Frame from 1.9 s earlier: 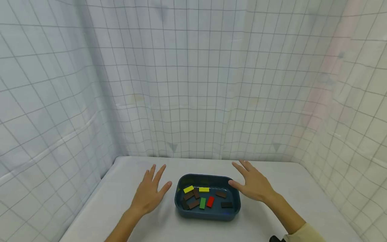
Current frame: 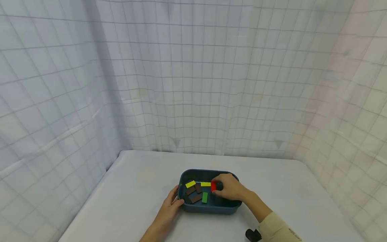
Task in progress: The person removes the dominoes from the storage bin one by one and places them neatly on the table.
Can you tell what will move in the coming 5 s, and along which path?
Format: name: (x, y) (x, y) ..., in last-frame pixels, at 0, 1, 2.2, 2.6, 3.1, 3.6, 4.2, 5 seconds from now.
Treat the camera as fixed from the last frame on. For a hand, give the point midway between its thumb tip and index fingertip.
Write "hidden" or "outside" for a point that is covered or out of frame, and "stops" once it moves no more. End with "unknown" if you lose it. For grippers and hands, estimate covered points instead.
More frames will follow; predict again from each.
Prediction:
red domino: (213, 186) (238, 175) (253, 184) stops
right hand: (206, 187) (230, 176) (246, 186) (246, 189) (246, 188) (242, 180) (228, 175) (205, 185)

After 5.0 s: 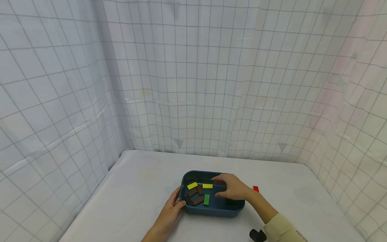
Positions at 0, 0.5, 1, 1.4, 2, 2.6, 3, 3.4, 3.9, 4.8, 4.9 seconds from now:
green domino: (206, 200) (206, 200) (206, 199) (207, 198) (207, 191) (212, 185) (218, 184) (226, 184) (242, 182) (263, 188) (264, 189)
right hand: (207, 187) (199, 197) (199, 200) (200, 197) (200, 191) (205, 185) (211, 184) (218, 184) (234, 182) (256, 189) (257, 190)

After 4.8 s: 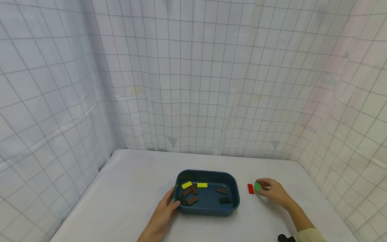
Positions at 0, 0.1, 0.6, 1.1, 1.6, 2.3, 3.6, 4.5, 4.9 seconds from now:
right hand: (250, 187) (251, 188) (254, 191) (253, 189) (246, 180) (230, 177) (197, 182) (196, 187) (196, 190)

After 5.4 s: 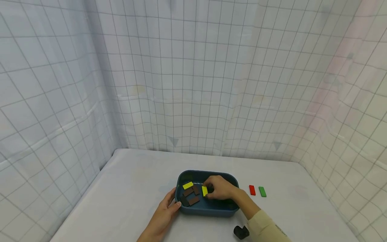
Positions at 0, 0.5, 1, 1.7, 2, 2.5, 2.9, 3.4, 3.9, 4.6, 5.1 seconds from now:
yellow domino: (205, 191) (211, 187) (224, 182) (240, 180) (248, 182) (263, 186) (271, 191) stops
right hand: (198, 191) (204, 187) (218, 183) (234, 181) (241, 183) (256, 188) (265, 193) (266, 194) (265, 191) (250, 183) (233, 178)

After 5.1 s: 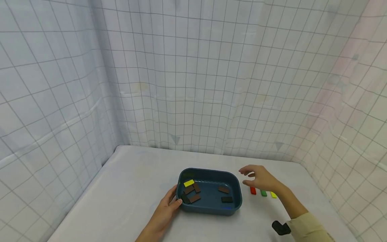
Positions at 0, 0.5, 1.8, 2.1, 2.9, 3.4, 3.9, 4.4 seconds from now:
brown domino: (197, 188) (197, 188) (197, 188) (197, 188) (198, 188) (201, 186) (208, 183) (218, 181)
right hand: (234, 177) (221, 177) (195, 185) (193, 185) (192, 188) (195, 186) (202, 184) (212, 181)

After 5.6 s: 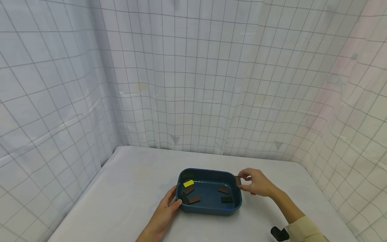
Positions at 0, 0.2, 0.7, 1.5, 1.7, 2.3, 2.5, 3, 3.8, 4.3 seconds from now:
brown domino: (238, 182) (243, 182) (254, 184) (274, 191) (278, 193) (283, 194) (283, 194) (283, 196) (283, 196) hidden
right hand: (232, 182) (237, 182) (247, 185) (268, 191) (272, 193) (277, 194) (277, 194) (274, 190) (258, 185) (247, 183)

